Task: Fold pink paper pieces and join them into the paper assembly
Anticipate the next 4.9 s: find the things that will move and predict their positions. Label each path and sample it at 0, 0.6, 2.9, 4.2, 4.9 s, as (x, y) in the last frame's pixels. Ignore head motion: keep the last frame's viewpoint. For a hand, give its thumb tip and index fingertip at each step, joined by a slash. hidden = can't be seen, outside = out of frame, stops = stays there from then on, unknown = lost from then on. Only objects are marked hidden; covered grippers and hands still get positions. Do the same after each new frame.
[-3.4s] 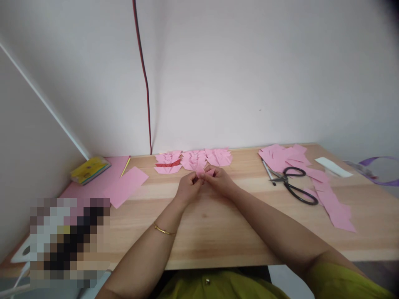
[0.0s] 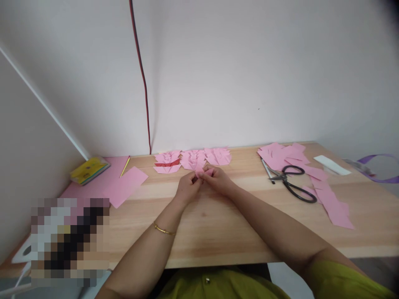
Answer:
right hand: (199, 174)/(204, 182) (202, 171)/(204, 179) (202, 172)/(203, 176) (201, 171)/(202, 172) (203, 170)/(205, 173)

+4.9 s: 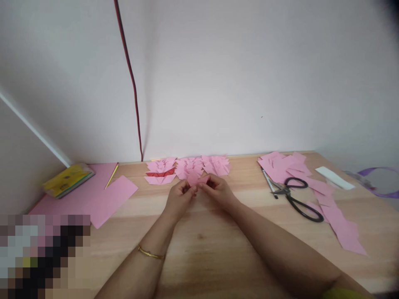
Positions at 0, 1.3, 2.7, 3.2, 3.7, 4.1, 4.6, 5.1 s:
small folded pink paper piece: (196, 179) (195, 181) (197, 180) (199, 186) (201, 188) (201, 192) (202, 187) (201, 185)
right hand: (200, 185)/(203, 187) (201, 188)/(201, 188) (201, 186)/(203, 175) (200, 185)/(199, 185) (200, 187)/(199, 184) (200, 190)/(201, 187) (203, 189)/(199, 180) (200, 186)/(198, 189)

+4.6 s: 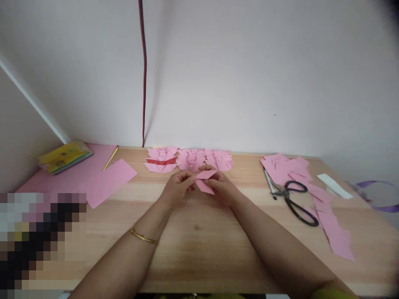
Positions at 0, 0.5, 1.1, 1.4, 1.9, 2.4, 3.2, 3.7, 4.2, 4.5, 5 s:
small folded pink paper piece: (204, 179) (203, 177) (201, 176) (201, 176) (202, 180) (201, 172) (201, 172) (208, 187) (202, 172) stops
left hand: (197, 177)/(194, 184) (198, 178)/(198, 181) (199, 181)/(198, 184) (199, 181)/(201, 182) (200, 182)/(199, 186) (198, 179)/(196, 183) (200, 178)/(196, 184) (204, 189)/(204, 194) (203, 182)/(202, 180) stops
right hand: (204, 181)/(201, 171) (202, 178)/(199, 180) (200, 180)/(199, 178) (201, 180)/(199, 179) (204, 175)/(205, 183) (202, 178)/(201, 179) (203, 178)/(203, 180) (206, 190)/(201, 183) (203, 178)/(199, 175) (203, 178)/(201, 178) (202, 179)/(200, 180)

